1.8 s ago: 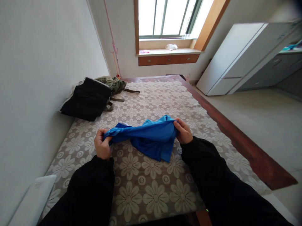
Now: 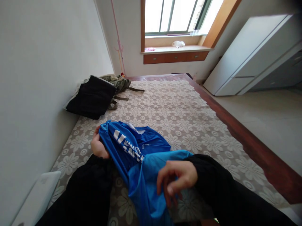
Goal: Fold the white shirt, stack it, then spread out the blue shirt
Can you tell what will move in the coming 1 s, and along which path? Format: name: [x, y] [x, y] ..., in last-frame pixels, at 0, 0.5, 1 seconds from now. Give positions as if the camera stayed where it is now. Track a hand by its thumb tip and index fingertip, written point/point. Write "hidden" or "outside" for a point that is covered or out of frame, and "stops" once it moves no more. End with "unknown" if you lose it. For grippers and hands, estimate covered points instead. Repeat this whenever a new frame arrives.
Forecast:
left hand: [101, 129]/[101, 127] [111, 127]/[102, 134] [111, 130]/[108, 123]
right hand: [168, 194]/[159, 192] [162, 142]/[165, 143] [177, 124]/[178, 121]

